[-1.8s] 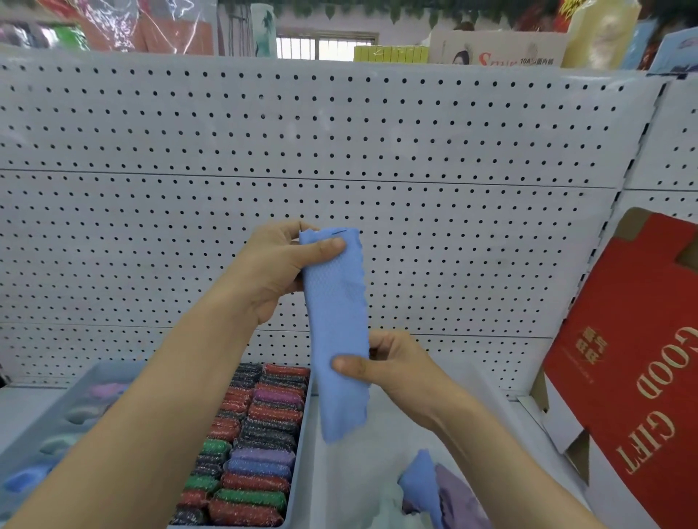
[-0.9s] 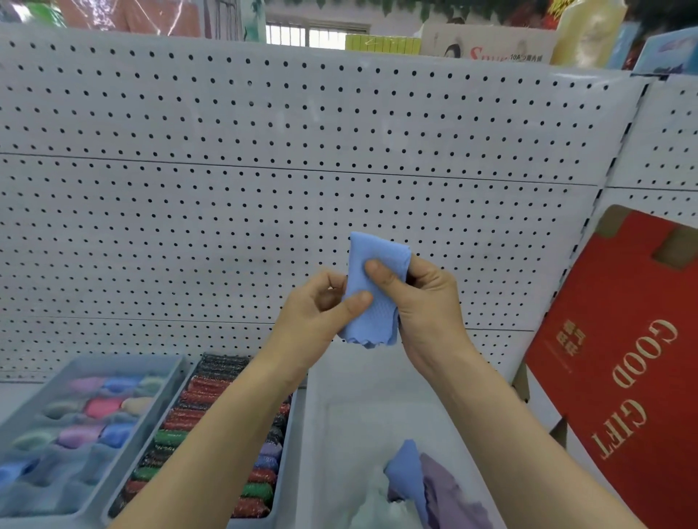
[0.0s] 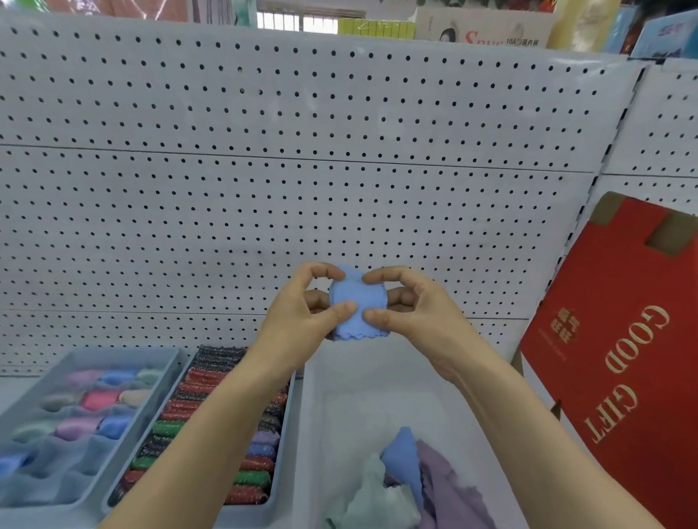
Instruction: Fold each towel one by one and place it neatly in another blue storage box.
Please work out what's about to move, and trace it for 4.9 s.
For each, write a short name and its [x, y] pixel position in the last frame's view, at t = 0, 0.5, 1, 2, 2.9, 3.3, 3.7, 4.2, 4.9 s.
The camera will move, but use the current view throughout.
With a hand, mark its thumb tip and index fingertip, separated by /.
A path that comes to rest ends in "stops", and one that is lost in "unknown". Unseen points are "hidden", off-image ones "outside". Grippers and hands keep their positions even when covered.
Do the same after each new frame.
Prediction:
light blue towel: [359, 304] [373, 315] [388, 317] [193, 342] [83, 460] [69, 460] [55, 461] stops
light blue towel: [402, 462] [402, 462] [402, 462] [402, 462] [402, 462] [402, 462] [402, 462] [402, 473] [394, 363]
left hand: [351, 305]/[340, 277] [361, 299]/[358, 303] [391, 315]/[378, 300] [165, 340]/[163, 309] [7, 418]/[12, 416] [6, 418]/[12, 416] [115, 368]/[101, 351] [339, 401]/[330, 385] [385, 324]/[376, 321]
right hand: [366, 316]/[368, 278] [383, 302]/[379, 305] [395, 314]/[394, 302] [164, 351]/[175, 338] [65, 454]/[71, 446] [39, 460]/[51, 461] [147, 369]/[155, 356] [391, 445]/[417, 447] [394, 304]/[394, 304]

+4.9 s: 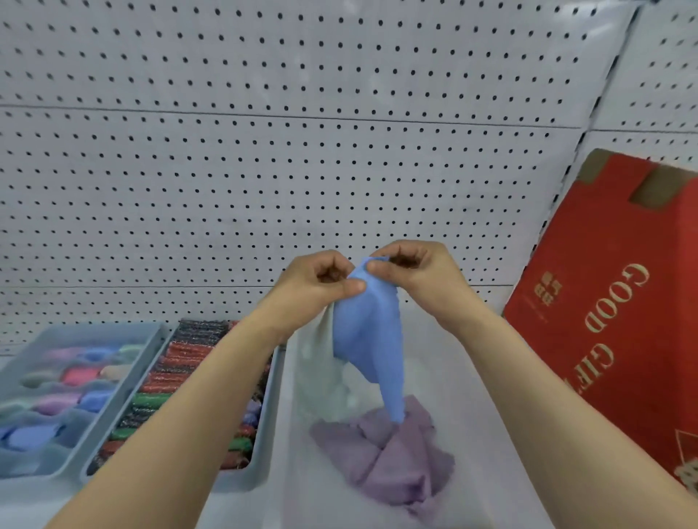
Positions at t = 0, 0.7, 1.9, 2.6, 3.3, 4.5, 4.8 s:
light blue towel: [372, 327] [355, 285] [312, 293] [339, 264] [311, 269] [311, 256] [315, 300]
left hand: [361, 287]/[353, 285] [335, 234]/[324, 240] [326, 199]/[330, 192] [294, 216]/[299, 206] [282, 192]/[285, 191] [278, 194]/[273, 191] [307, 216]/[306, 204]
right hand: [370, 267]/[370, 267] [397, 216]/[405, 222] [336, 193]/[334, 188] [367, 198]/[373, 185] [373, 208]/[373, 204] [375, 208]/[371, 205] [319, 218]/[310, 211]

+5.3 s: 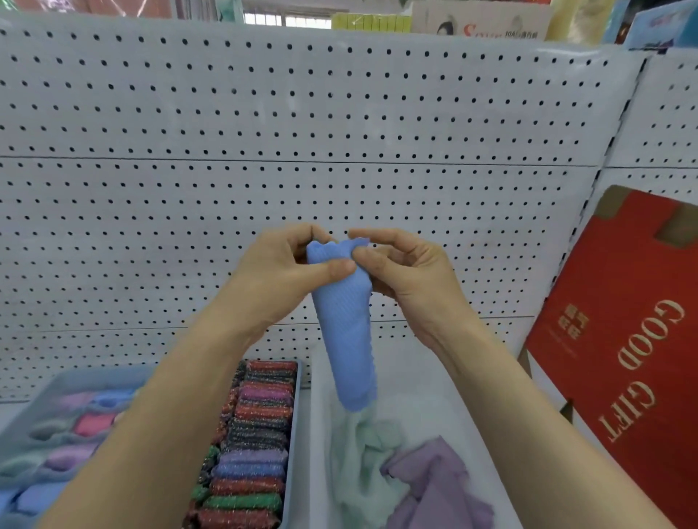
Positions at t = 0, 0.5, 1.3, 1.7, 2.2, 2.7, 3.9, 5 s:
light blue towel: [345, 320] [325, 295] [319, 320] [339, 318] [358, 291] [359, 297] [372, 315] [202, 362]
left hand: [356, 262]/[339, 258] [330, 225]/[312, 222] [310, 221]/[297, 218] [319, 291]/[325, 287] [358, 296]/[342, 292] [348, 307]/[344, 296] [364, 292]/[359, 291] [196, 352]/[195, 315]
right hand: [359, 252]/[355, 233] [333, 331]/[346, 329] [325, 343]/[317, 318] [341, 289]/[330, 277] [366, 247]/[358, 261] [363, 259]/[356, 263] [378, 301]/[374, 297] [200, 364]/[214, 355]

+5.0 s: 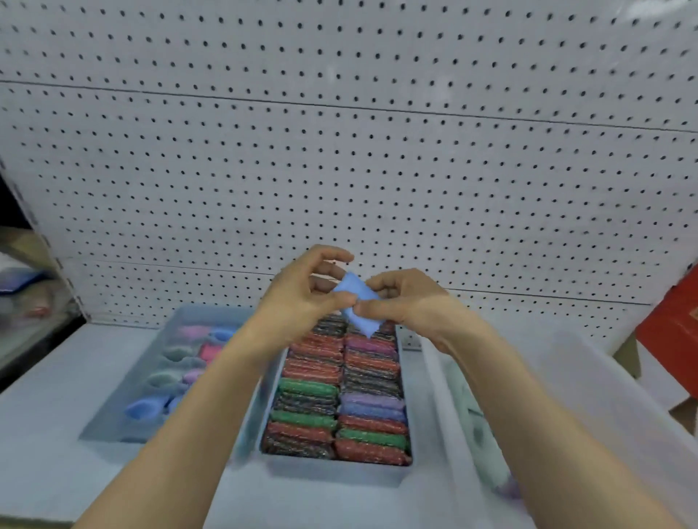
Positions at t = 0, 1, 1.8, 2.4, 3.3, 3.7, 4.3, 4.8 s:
light blue towel: [360, 303] [222, 402] [229, 409] stops
pale green towel: [476, 425] [476, 425] [476, 425] [476, 425] [586, 376] [575, 339] [545, 316] [538, 284]
left hand: [354, 294]/[353, 258] [140, 367]/[138, 366] [151, 349]/[140, 339] [456, 371]/[444, 358] [548, 326]/[541, 291] [508, 277]/[494, 294] [510, 314]/[498, 306] [445, 237]/[453, 240]
right hand: [355, 306]/[360, 299] [234, 397]/[228, 382] [221, 370]/[228, 365] [515, 401]/[515, 401] [541, 308]/[530, 304] [566, 304]/[562, 307] [567, 251]/[562, 247] [611, 242]/[605, 243]

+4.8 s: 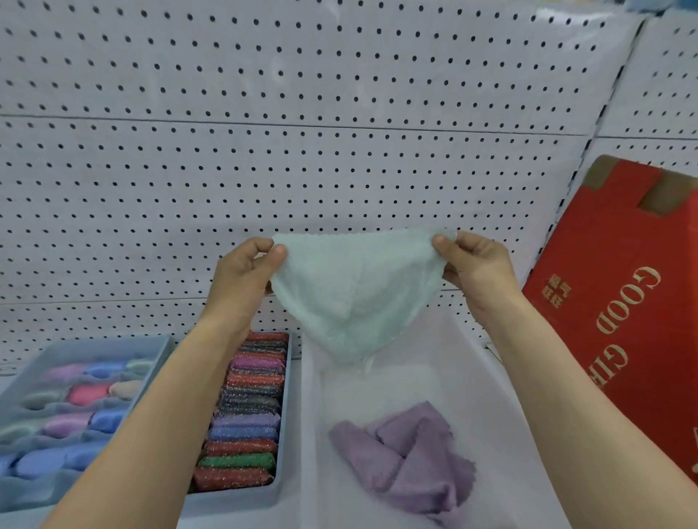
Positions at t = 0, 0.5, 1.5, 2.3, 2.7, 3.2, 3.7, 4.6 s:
pale green towel: [356, 289] [356, 311] [372, 297] [353, 280] [355, 290] [367, 320] [363, 280] [310, 250]
left hand: [283, 249]/[289, 252] [292, 246]/[296, 252] [327, 241]/[299, 211] [345, 220]/[342, 219] [321, 212]/[323, 210] [368, 229]/[367, 223] [361, 222]/[350, 220] [301, 171]/[293, 178]
right hand: [435, 240]/[431, 241] [423, 242]/[417, 245] [389, 236]/[387, 236] [403, 240]/[403, 239] [410, 224]/[410, 220] [368, 235]/[363, 231] [363, 222]/[366, 216] [319, 295]/[332, 280]

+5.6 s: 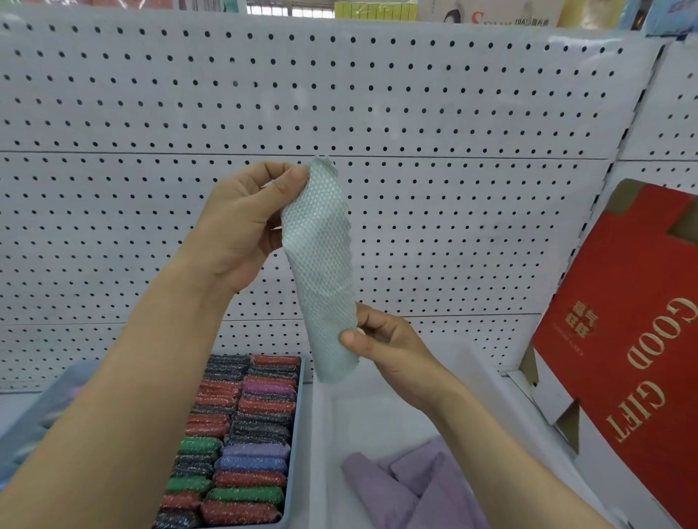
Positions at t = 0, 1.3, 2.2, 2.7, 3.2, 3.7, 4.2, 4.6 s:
pale green towel: [322, 269] [340, 324] [368, 308] [359, 316] [378, 331] [397, 313] [256, 348] [50, 457]
left hand: [306, 172]/[311, 180] [303, 297]/[307, 299] [356, 324]/[341, 302] [356, 328]/[346, 295] [367, 311]/[367, 311] [383, 294]/[385, 297] [246, 339]/[243, 306] [2, 419]/[6, 419]
right hand: [341, 335]/[335, 332] [322, 305]/[315, 296] [366, 264]/[360, 267] [363, 334]/[361, 301] [381, 313]/[378, 310] [399, 308]/[395, 294] [251, 352]/[253, 336] [43, 472]/[62, 445]

